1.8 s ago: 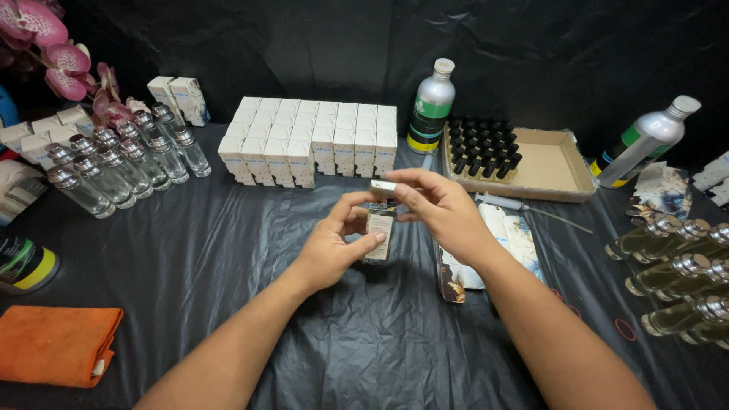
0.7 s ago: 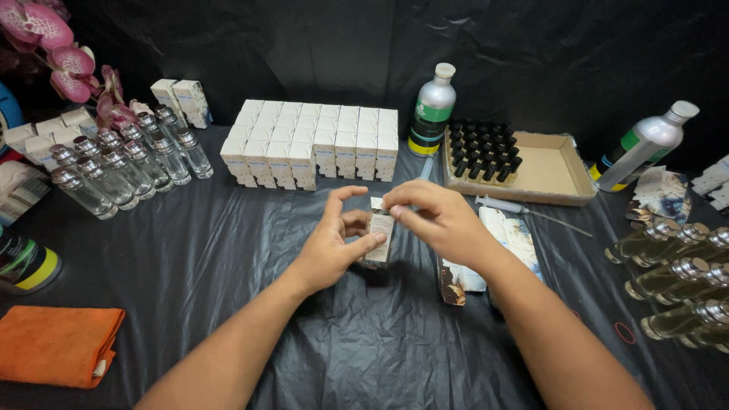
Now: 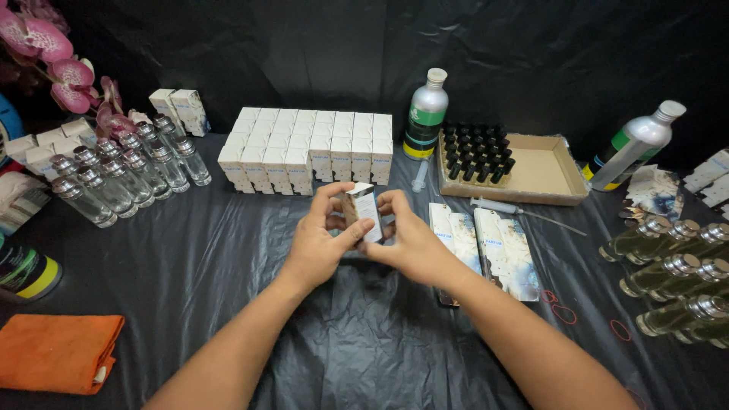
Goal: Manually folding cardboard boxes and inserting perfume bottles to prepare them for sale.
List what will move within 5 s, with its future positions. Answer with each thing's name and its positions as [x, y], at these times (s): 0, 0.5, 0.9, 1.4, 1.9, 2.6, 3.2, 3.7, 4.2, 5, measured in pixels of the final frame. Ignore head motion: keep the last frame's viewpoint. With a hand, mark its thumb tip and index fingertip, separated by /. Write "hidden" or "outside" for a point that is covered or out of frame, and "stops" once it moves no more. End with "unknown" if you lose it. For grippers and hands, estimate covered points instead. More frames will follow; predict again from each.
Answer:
small white patterned perfume box: [364, 215] [370, 226] [331, 177] [326, 174] stops
small white patterned perfume box: [454, 241] [454, 241] [454, 241] [454, 241] [454, 241] [454, 241] [454, 241] [454, 241] [454, 241] [435, 238]
left hand: [367, 221]/[350, 186] [357, 233]/[350, 211] [322, 189]/[322, 170] [319, 177]/[314, 168] [338, 204]/[335, 196] [337, 210]/[331, 193] [338, 209]/[332, 192] [338, 209]/[332, 192] [346, 210]/[342, 195] [387, 250]/[387, 239]
right hand: [352, 248]/[373, 209] [390, 235]/[368, 207] [409, 210]/[402, 178] [412, 206]/[408, 179] [413, 205]/[411, 177] [409, 210]/[407, 181] [410, 211]/[406, 183] [424, 210]/[420, 182] [456, 240]/[454, 210] [452, 211]/[445, 177]

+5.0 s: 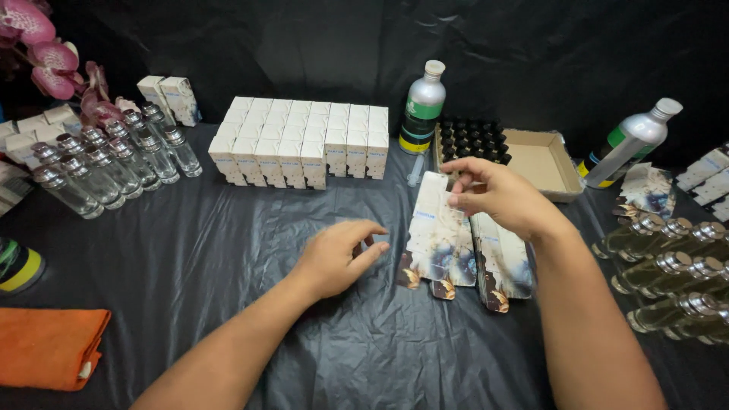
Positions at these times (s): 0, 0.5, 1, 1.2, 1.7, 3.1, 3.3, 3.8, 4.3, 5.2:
small white patterned perfume box: [436, 231] [380, 218] [381, 219] [375, 212] [384, 202] [391, 214] [387, 207] [386, 205] [388, 206] [396, 194]
left hand: [383, 243]/[383, 232] [359, 223]/[367, 195] [399, 258]/[380, 197] [388, 242]/[379, 204] [385, 238]/[383, 228] [394, 247]/[394, 241] [390, 238]/[389, 236] [390, 238]/[387, 236] [391, 238]/[390, 234] [384, 241]/[377, 217]
right hand: [450, 205]/[442, 170] [410, 215]/[407, 168] [397, 206]/[399, 158] [393, 200]/[405, 157] [385, 205]/[399, 159] [398, 197]/[392, 185] [389, 202]/[384, 187] [383, 209]/[380, 196] [383, 208]/[381, 194] [414, 181]/[416, 170]

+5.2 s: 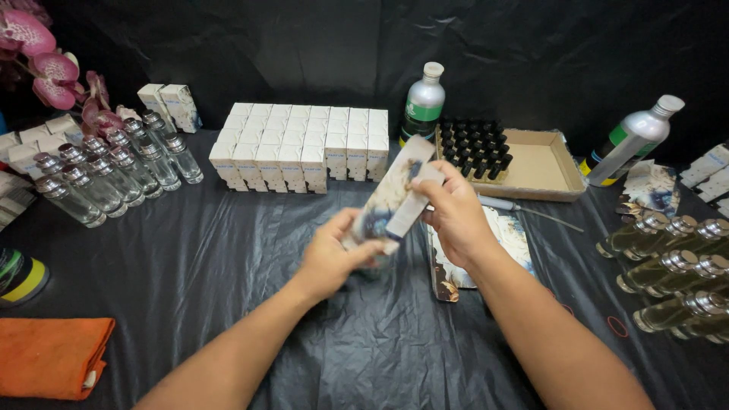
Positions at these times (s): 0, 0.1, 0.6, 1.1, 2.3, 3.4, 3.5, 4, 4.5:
small white patterned perfume box: [395, 199] [392, 192] [375, 218] [380, 225] [391, 260] [387, 259] [387, 259] [386, 258] [380, 251]
left hand: [385, 246]/[377, 221] [368, 228]/[356, 201] [348, 212]/[350, 203] [374, 241]/[362, 186] [387, 268]/[386, 226] [384, 265]/[383, 225] [383, 265]/[382, 225] [383, 264]/[380, 224] [377, 255]/[362, 212]
right hand: [413, 185]/[415, 173] [419, 180]/[427, 164] [376, 238]/[364, 194] [381, 237]/[386, 196] [383, 205]/[388, 192] [387, 204]/[383, 194] [387, 204]/[383, 193] [394, 204]/[386, 193] [388, 205]/[377, 199]

